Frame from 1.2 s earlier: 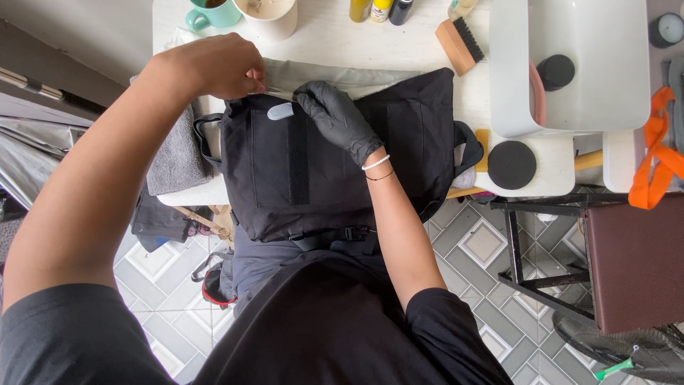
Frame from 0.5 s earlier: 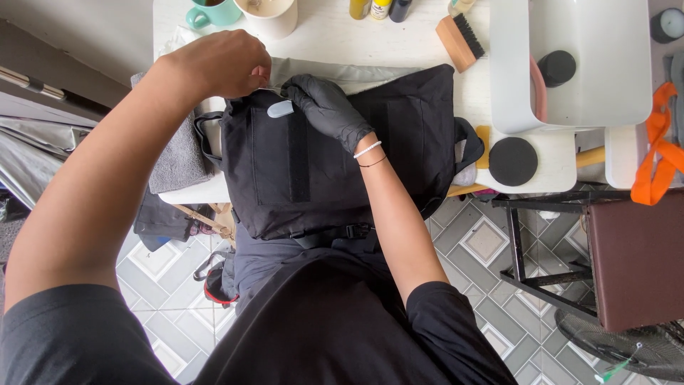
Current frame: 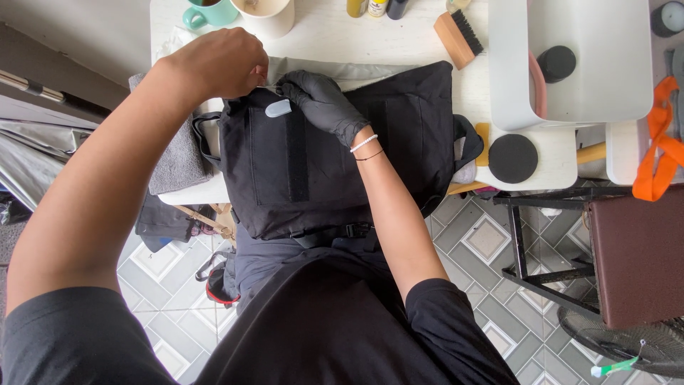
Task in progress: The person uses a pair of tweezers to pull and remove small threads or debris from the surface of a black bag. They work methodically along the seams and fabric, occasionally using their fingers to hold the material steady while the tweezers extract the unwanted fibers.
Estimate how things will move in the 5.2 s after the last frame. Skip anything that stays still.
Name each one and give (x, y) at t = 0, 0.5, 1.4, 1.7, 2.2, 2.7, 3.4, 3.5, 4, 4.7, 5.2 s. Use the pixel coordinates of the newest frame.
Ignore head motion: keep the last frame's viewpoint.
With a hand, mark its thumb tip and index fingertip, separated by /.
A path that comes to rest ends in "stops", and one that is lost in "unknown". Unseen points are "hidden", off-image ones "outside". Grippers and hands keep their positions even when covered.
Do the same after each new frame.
metal tweezers: (270, 88) (271, 79) (275, 75) (276, 75) (277, 74) (275, 78) (275, 81) (273, 80) (273, 82) (268, 91) (266, 92)
left hand: (256, 74)/(257, 82) (179, 55)/(168, 81) (240, 73)/(251, 77) (242, 86)/(252, 96) (233, 71)/(247, 83) (250, 88)/(247, 93) (240, 83)/(246, 97) (234, 79)/(242, 99) (237, 81)/(249, 93) (240, 83)/(245, 93) (236, 79)/(238, 97)
right hand: (280, 84)/(276, 90) (291, 85)/(284, 89) (299, 81)/(286, 83) (298, 83)/(287, 84) (300, 81)/(288, 84) (296, 85)/(287, 88) (295, 87)/(286, 89) (295, 87)/(285, 89) (294, 87)/(286, 92) (286, 92)/(284, 99) (282, 91)/(282, 100)

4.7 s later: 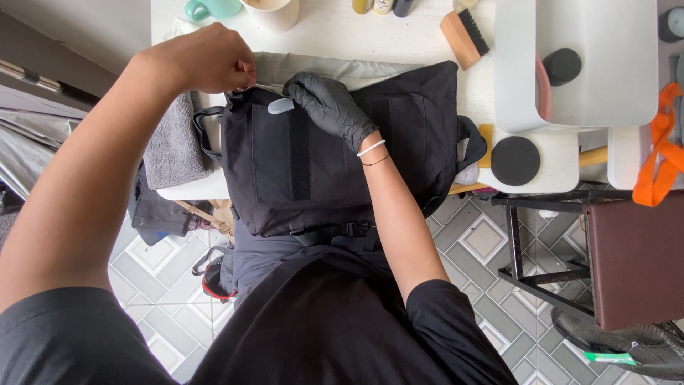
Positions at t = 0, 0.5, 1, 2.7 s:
metal tweezers: (273, 87) (270, 87) (264, 85) (341, 34)
right hand: (290, 87)/(288, 95) (287, 86)/(286, 96) (275, 82)/(275, 90) (350, 58)/(333, 53)

